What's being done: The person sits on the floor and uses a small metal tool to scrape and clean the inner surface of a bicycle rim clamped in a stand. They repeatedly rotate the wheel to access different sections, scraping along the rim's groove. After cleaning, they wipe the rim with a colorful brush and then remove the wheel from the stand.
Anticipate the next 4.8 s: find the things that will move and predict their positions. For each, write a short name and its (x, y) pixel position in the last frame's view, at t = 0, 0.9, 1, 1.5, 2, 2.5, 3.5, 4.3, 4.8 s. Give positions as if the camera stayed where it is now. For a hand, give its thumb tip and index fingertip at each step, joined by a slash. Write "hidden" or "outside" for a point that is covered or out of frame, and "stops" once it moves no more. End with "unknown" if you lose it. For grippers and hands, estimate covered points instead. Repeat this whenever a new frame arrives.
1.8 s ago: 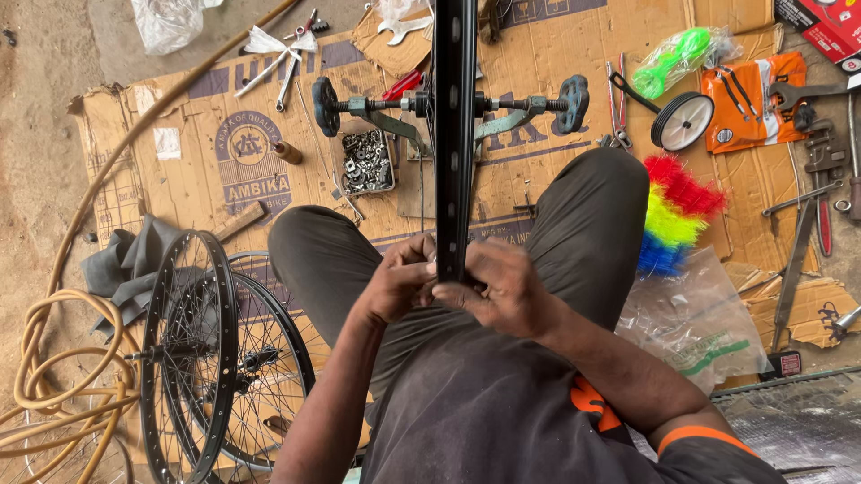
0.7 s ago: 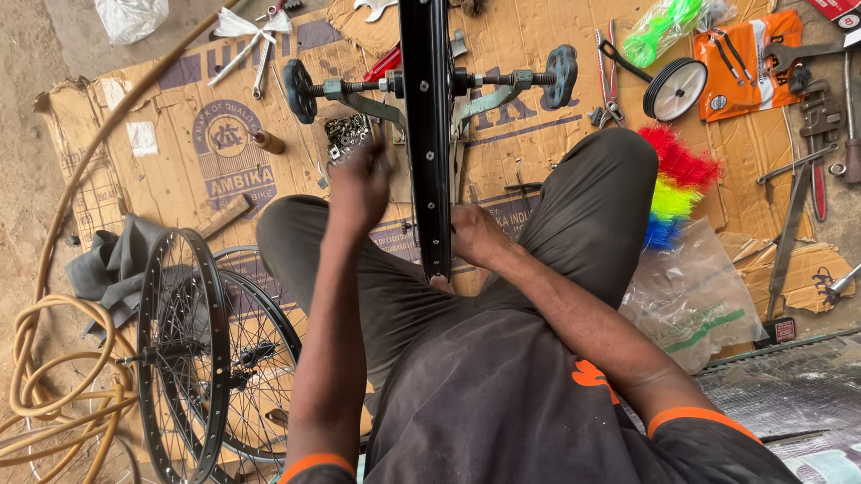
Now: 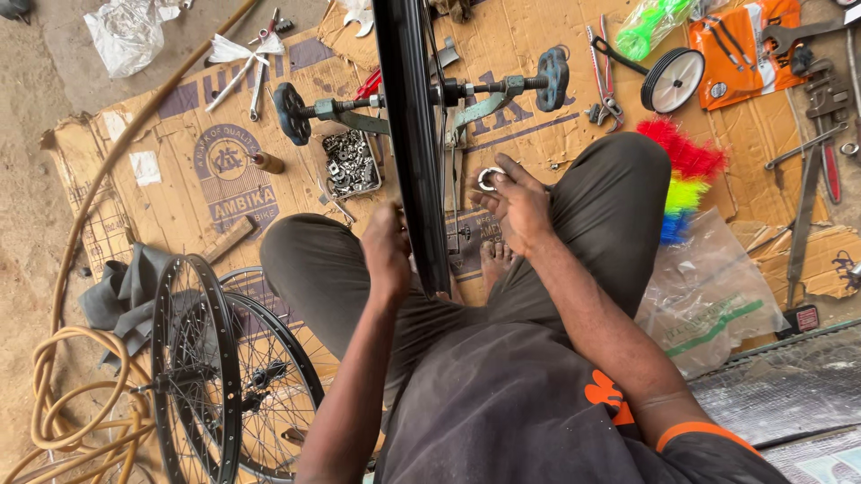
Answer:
black spoked bicycle wheel: (408, 108) (387, 108) (390, 108) (385, 106) (377, 108) (385, 110) (386, 109) (378, 114) (379, 113)
small silver ring spoke wrench: (491, 179) (455, 190) (456, 190) (449, 195) (446, 200) (446, 209) (445, 228) (453, 243) (467, 164)
left hand: (396, 210)/(411, 203) (379, 126)/(395, 121) (380, 122)/(396, 119) (388, 131)/(401, 126) (387, 127)/(398, 125) (386, 129)/(397, 126) (385, 131)/(396, 120) (391, 134)/(399, 130) (399, 149)/(393, 142)
right hand: (499, 176)/(496, 154) (460, 193)/(457, 174) (460, 194)/(457, 176) (454, 197)/(451, 180) (451, 205)/(446, 189) (447, 243)/(445, 233) (431, 255)/(454, 248) (437, 296)/(446, 259) (478, 176)/(469, 157)

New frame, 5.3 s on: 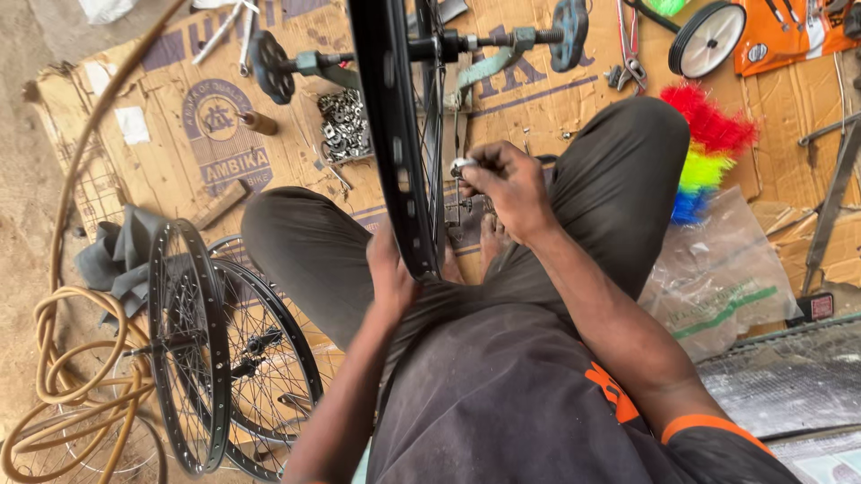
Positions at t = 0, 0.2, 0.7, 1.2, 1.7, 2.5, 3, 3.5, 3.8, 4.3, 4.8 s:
black spoked bicycle wheel: (394, 87) (398, 89) (400, 70) (409, 48) (413, 50) (407, 63) (413, 63) (398, 63) (414, 64) (412, 51) (418, 53)
small silver ring spoke wrench: (461, 167) (456, 194) hidden hidden hidden hidden hidden hidden hidden hidden hidden
left hand: (416, 230)/(410, 221) (390, 290)/(419, 260) (372, 170)/(355, 108) (380, 133)/(367, 75) (360, 147)/(357, 90) (364, 150)/(359, 97) (368, 147)/(365, 102) (348, 147)/(350, 99) (363, 137)/(359, 85) (429, 220)/(402, 185) (394, 178)/(400, 121)
right hand: (467, 172)/(466, 162) (463, 208)/(473, 195) (444, 130)/(429, 102) (450, 146)/(444, 110) (447, 162)/(446, 111) (450, 102)/(401, 90) (404, 118)/(450, 129) (457, 125)/(421, 111) (441, 140)/(401, 82) (410, 94)/(401, 63) (459, 35)/outside

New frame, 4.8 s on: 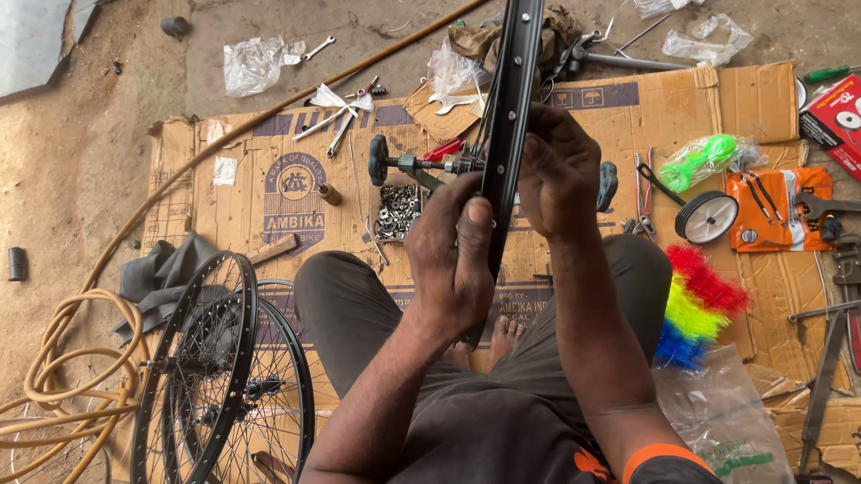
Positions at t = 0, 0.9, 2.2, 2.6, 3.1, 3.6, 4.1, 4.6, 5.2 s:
black spoked bicycle wheel: (504, 148) (500, 161) (493, 157) (503, 160) (508, 155) (517, 143) (519, 181) (523, 182) (510, 174)
left hand: (477, 204)/(484, 179) (469, 148)/(475, 126) (476, 253)/(460, 218) (469, 199)/(481, 174) (470, 184)/(476, 156) (470, 192)/(477, 162) (498, 199)/(505, 180) (487, 221)/(471, 196) (473, 198)/(463, 171)
right hand: (528, 148)/(525, 112) (504, 192)/(501, 149) (468, 198)/(462, 181) (512, 191)/(528, 173) (510, 211)/(507, 171) (504, 223)/(509, 208) (500, 232)/(459, 202) (460, 226)/(481, 214) (473, 210)/(458, 186)

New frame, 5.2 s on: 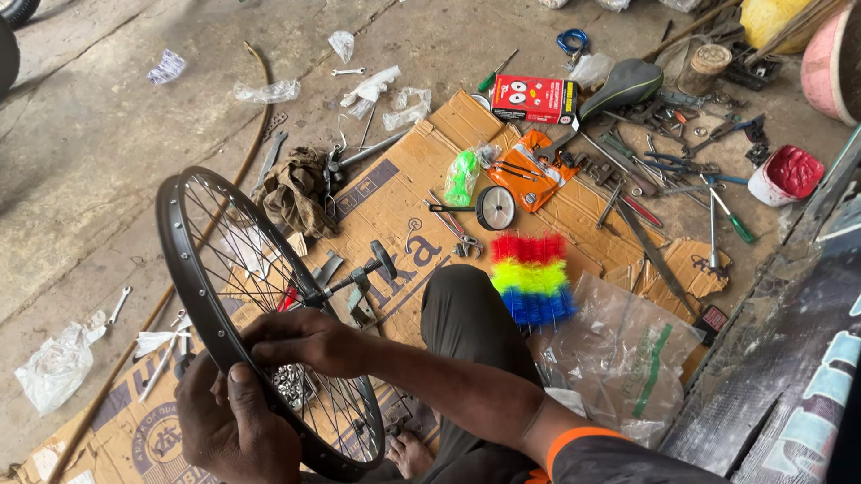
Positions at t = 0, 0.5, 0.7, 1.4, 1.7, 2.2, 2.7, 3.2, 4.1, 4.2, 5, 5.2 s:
black spoked bicycle wheel: (272, 320) (276, 322) (280, 325) (272, 330) (270, 331) (304, 332) (314, 328) (308, 329) (314, 327) stops
small silver ring spoke wrench: hidden hidden hidden (361, 305) (381, 349) (374, 349) (378, 337) stops
left hand: (234, 367)/(219, 351) (243, 380)/(231, 351) (246, 373)/(239, 347) unknown
right hand: (270, 364)/(248, 356) (272, 390)/(245, 372) (275, 393)/(266, 367) (371, 302)/(361, 304) (376, 334)/(371, 331) (372, 351)/(376, 348) stops

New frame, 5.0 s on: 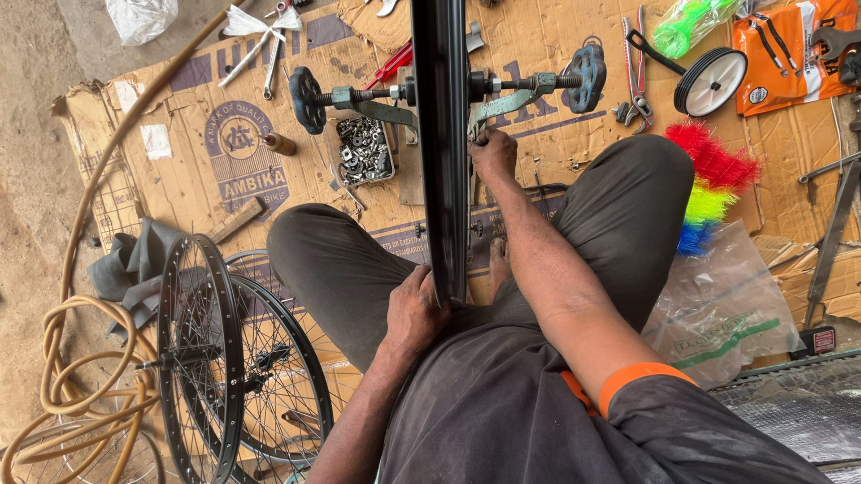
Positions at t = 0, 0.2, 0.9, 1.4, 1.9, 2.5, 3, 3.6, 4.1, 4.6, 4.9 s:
black spoked bicycle wheel: (440, 101) (440, 100) (436, 100) (439, 103) (433, 105) (428, 103) (431, 101) (443, 116) (442, 118) (453, 114) (458, 114)
small silver ring spoke wrench: (480, 138) (480, 137) (481, 139) (483, 137) (482, 136) (475, 137) (473, 200) (475, 199) (479, 198) hidden hidden
left hand: (444, 292)/(440, 266) (445, 294)/(441, 265) (448, 296)/(449, 287) (458, 298)/(438, 274) (447, 294)/(445, 285) (443, 300)/(440, 284) (447, 270)/(443, 251) (441, 221)/(409, 176) (411, 223)/(405, 179) (450, 222)/(416, 158) (452, 209)/(413, 149)
right hand: (466, 145)/(478, 152) (466, 145)/(478, 150) (467, 146)/(478, 152) (467, 145)/(480, 148) (466, 144)/(479, 147) (469, 152)/(476, 148) (477, 218)/(479, 197) (462, 162)/(431, 139) (419, 189)/(440, 175) (431, 169)/(435, 139) (511, 171)/(457, 141)

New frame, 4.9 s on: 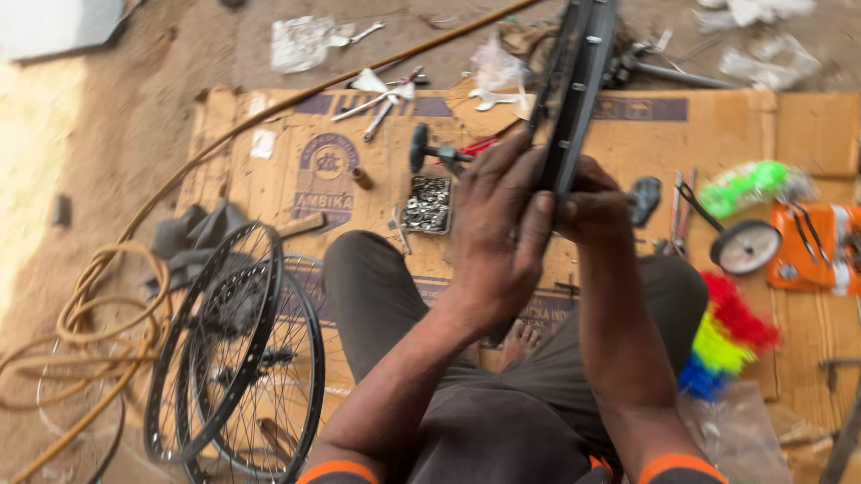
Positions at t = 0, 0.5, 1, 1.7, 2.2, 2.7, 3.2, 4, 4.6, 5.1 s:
black spoked bicycle wheel: (565, 141) (580, 134) (556, 147) (558, 139) (570, 148) (531, 162) (548, 162) (536, 171) (541, 172) (545, 174)
small silver ring spoke wrench: hidden hidden hidden hidden (520, 247) hidden hidden hidden (556, 245) (558, 237)
left hand: (542, 197)/(532, 145) (552, 218)/(538, 167) (512, 185)/(523, 155) (517, 180)/(518, 151) (489, 233)/(514, 244) (503, 288)/(489, 282) (490, 286)/(487, 295) (489, 264)/(491, 243) unknown
right hand: (582, 204)/(547, 171) (583, 147)/(587, 132) (549, 194)/(558, 185) (536, 183)/(556, 149) (508, 264)/(535, 259) (492, 331)/(507, 319) (500, 321)/(508, 305) (503, 286)/(513, 291) (555, 244)/(554, 227) (565, 236)/(564, 220)

